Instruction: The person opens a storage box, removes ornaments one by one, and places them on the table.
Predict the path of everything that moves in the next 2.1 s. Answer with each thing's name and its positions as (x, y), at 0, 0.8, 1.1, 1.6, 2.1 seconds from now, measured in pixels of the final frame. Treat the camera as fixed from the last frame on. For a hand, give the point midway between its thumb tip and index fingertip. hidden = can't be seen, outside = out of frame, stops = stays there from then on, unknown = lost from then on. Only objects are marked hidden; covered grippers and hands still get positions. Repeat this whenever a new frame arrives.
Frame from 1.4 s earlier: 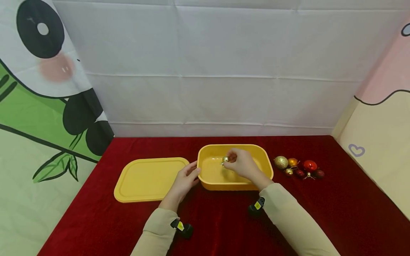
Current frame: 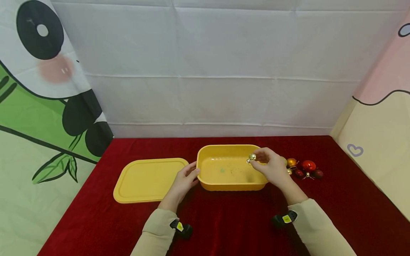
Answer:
small shiny gold ball ornament: (252, 157) (271, 160) (280, 164) (291, 167) (297, 172)
right hand: (246, 157) (265, 161) (272, 163) (284, 167) (291, 172)

